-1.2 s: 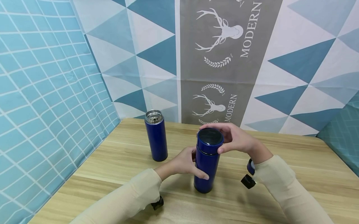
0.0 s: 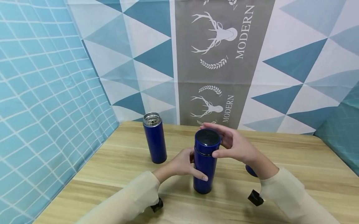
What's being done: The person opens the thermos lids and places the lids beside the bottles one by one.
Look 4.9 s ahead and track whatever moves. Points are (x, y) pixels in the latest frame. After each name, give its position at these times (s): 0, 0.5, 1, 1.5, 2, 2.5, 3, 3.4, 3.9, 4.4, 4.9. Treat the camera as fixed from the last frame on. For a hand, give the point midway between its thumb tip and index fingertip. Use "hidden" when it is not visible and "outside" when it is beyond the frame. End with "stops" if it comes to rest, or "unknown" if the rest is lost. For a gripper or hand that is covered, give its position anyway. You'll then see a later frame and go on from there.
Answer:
left hand: (206, 167) (206, 166) (205, 167) (205, 167) (205, 167) (205, 167) (205, 167) (205, 167) (205, 165) (205, 158) (205, 157)

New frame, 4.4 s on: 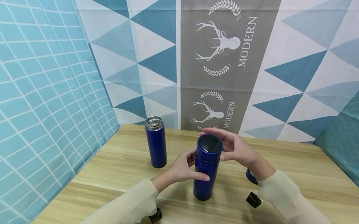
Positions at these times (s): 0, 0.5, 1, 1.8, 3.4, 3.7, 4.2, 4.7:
blue thermos bottle: (205, 177) (206, 177) (205, 177) (205, 176) (200, 165) (196, 157) (194, 146) (194, 142)
blue thermos lid with black top: (210, 147) (210, 147) (209, 146) (209, 144) (230, 131) (233, 129) (236, 131) (234, 139)
left hand: (207, 163) (207, 162) (208, 162) (208, 162) (201, 155) (196, 146) (191, 136) (193, 133)
right hand: (209, 143) (208, 147) (208, 147) (208, 145) (228, 128) (232, 126) (236, 129) (231, 137)

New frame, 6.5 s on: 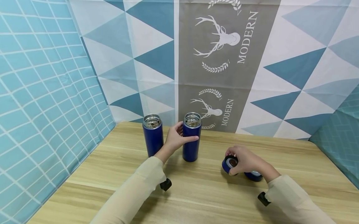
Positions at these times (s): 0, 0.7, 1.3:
left hand: (190, 129) (188, 130) (182, 145)

